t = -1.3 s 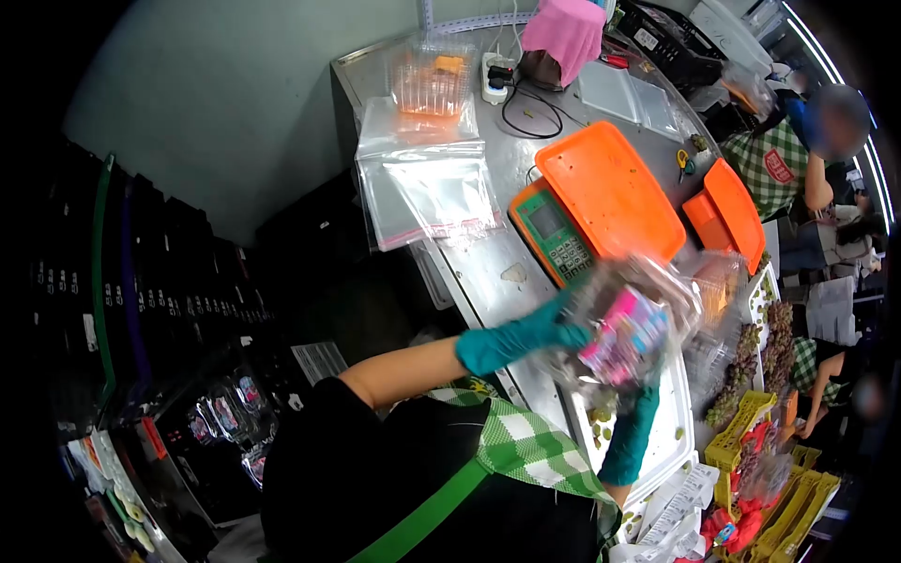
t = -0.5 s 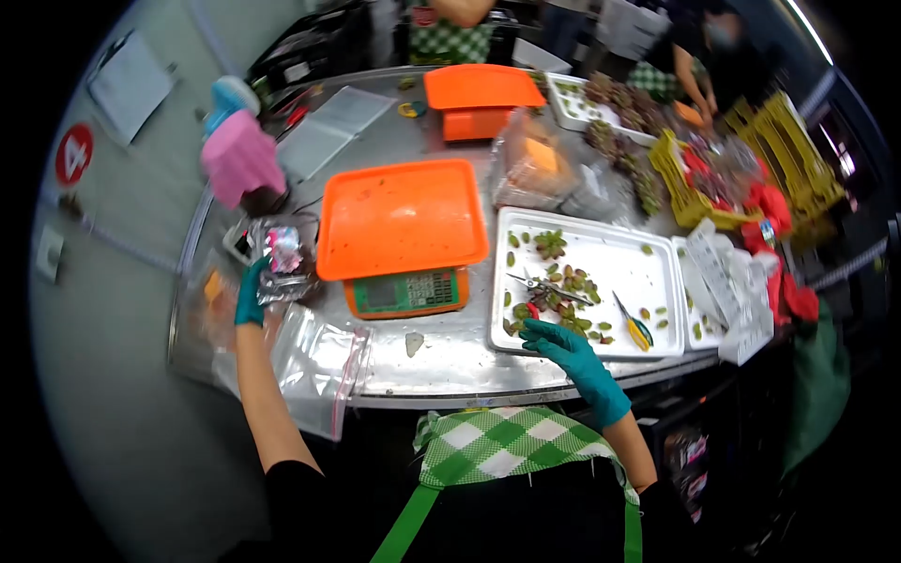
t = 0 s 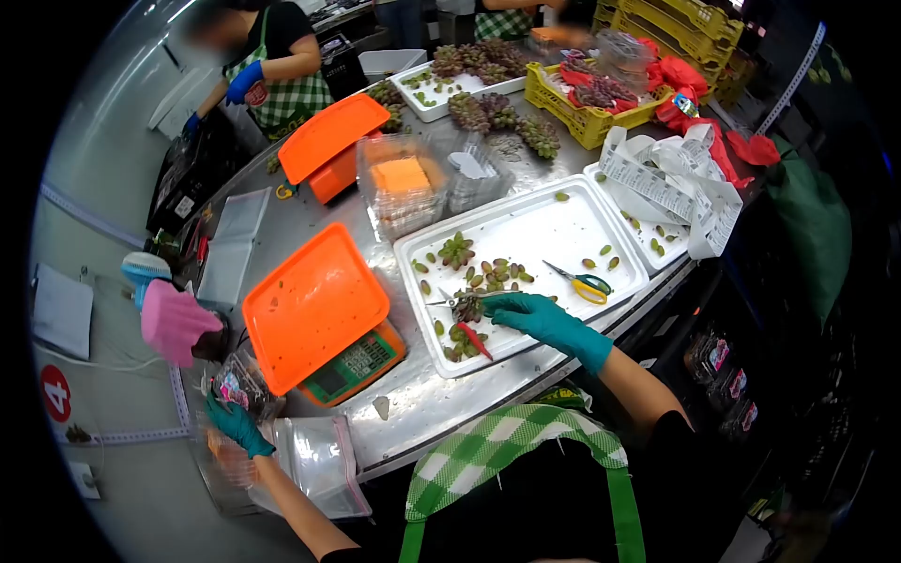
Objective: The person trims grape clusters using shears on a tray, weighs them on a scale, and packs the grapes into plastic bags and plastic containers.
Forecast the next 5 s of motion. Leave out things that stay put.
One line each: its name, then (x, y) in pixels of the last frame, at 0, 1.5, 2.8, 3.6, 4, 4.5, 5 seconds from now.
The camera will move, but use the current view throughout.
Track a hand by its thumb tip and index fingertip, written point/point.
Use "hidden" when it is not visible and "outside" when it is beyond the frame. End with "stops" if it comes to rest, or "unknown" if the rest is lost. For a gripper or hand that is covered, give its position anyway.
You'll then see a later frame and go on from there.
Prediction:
large grape bunch: (538, 135) (538, 133) (426, 302) (425, 334) (415, 336) (396, 338) (393, 340)
red-handled shears: (463, 318) (463, 318) (463, 318) (463, 318) (478, 320) (470, 317) (443, 312)
left hand: (227, 399)/(214, 392) (526, 252)/(520, 231) (443, 331)/(406, 295) (411, 364)/(411, 329) (427, 361)/(387, 326) (418, 359)/(365, 333) (424, 362)/(355, 338)
right hand: (498, 316)/(489, 304) (540, 126)/(540, 129) (443, 323)/(423, 277) (475, 338)/(487, 276) (482, 336)/(488, 287) (499, 344)/(477, 302) (481, 328)/(454, 279)

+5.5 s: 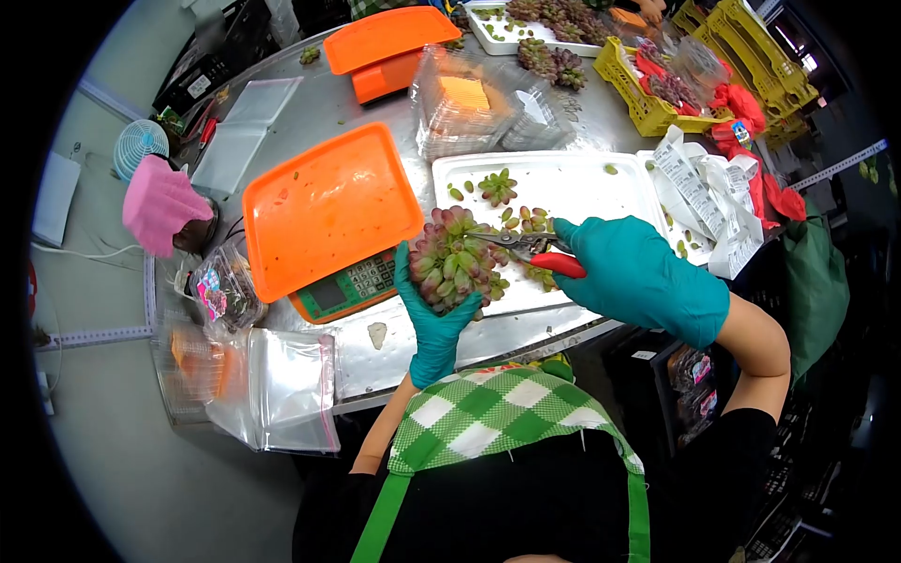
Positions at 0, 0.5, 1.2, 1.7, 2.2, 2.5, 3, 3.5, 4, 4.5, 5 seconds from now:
large grape bunch: (455, 260) (474, 262) (492, 270) (485, 272) (467, 280) (466, 273) (487, 262) (507, 266) (460, 256) (306, 212) (316, 202)
red-handled shears: (536, 249) (561, 257) (581, 271) (609, 245) (574, 262) (542, 259) (551, 263) stops
left hand: (482, 294)/(406, 247) (498, 294)/(428, 242) (515, 303)/(452, 242) (477, 286)/(467, 250) (411, 272)/(490, 253) (411, 266)/(461, 241) (449, 249)/(477, 232) (481, 264)/(467, 234) (453, 270)/(445, 236) (289, 222)/(305, 201) (308, 212)/(289, 182)
right hand: (566, 281)/(569, 237) (584, 287)/(590, 255) (596, 302)/(607, 275) (615, 277)/(632, 242) (570, 288)/(591, 256) (542, 280)/(570, 246) (534, 256)/(539, 217) (553, 243)/(517, 236) (503, 232)/(475, 224) (468, 253)/(467, 233) (534, 253)/(537, 235)

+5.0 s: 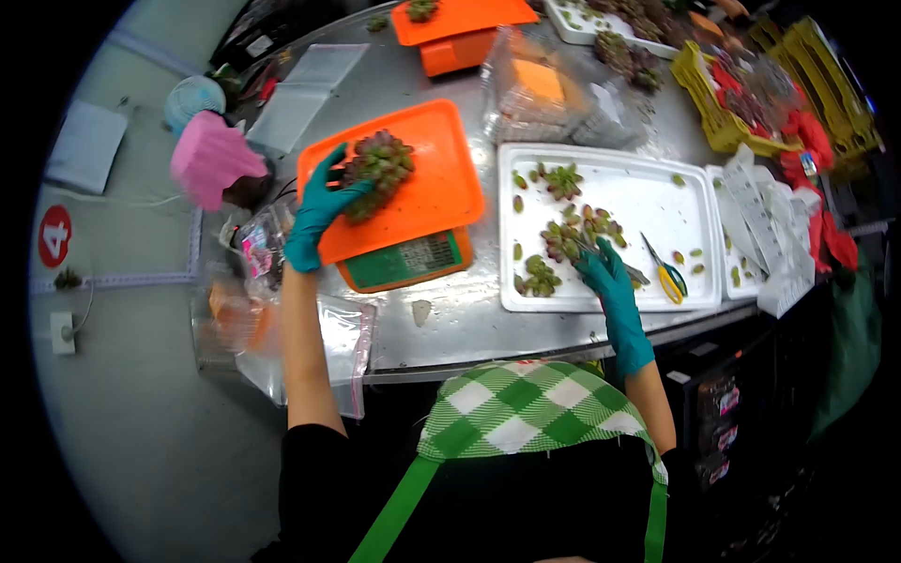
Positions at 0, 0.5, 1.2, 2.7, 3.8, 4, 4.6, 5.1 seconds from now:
red-handled shears: (622, 270) (622, 270) (622, 270) (622, 270) (656, 257) stops
small round grape cluster: (563, 180) (563, 180) (557, 182) (426, 183) stops
small green grape cluster: (562, 241) (562, 241) (562, 241) (562, 241) (562, 241) (562, 241) (552, 244) (524, 263)
left hand: (365, 183)/(347, 151) (455, 295)/(460, 286) (480, 318)/(485, 311) (480, 312)/(485, 309) (506, 323)/(508, 316) (508, 324)/(509, 316) (507, 322)/(507, 314) (497, 292)/(512, 286)
right hand: (591, 258)/(598, 239) (598, 206)/(599, 195) (561, 179)/(560, 172) (534, 202)/(544, 168) (645, 278)/(675, 247) (618, 251)/(625, 230) (558, 249)/(561, 236) (523, 274)/(518, 250)

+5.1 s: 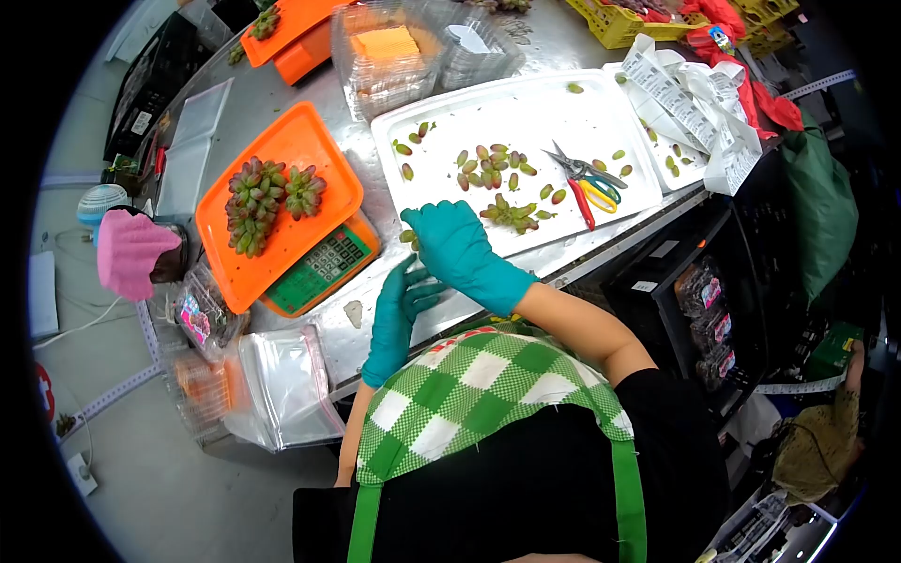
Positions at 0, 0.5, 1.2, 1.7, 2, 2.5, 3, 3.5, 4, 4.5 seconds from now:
small green grape cluster: (431, 228) (402, 265) (413, 271) (410, 253) (413, 254) (395, 281) (384, 288) (487, 262) (506, 227) (522, 196)
small reddish grape cluster: (510, 214) (499, 211) (495, 184) (503, 211) (502, 211) (432, 174) (291, 204) (350, 147) (366, 151) (430, 212)
left hand: (400, 271)/(419, 258) (373, 254)/(402, 236) (378, 258)/(412, 239) (359, 249)/(398, 218) (372, 251)/(403, 226) (361, 280)/(387, 255) (345, 290)/(368, 262) (458, 242)/(485, 232) (484, 218)/(487, 201) (388, 199)/(440, 170)
right hand: (421, 242)/(408, 221) (500, 211)/(508, 192) (511, 180)/(493, 188) (504, 203)/(507, 204) (503, 200)/(504, 203) (431, 166)/(430, 171) (296, 194)/(290, 194) (351, 138)/(323, 138) (369, 152)/(351, 145) (447, 210)/(444, 200)

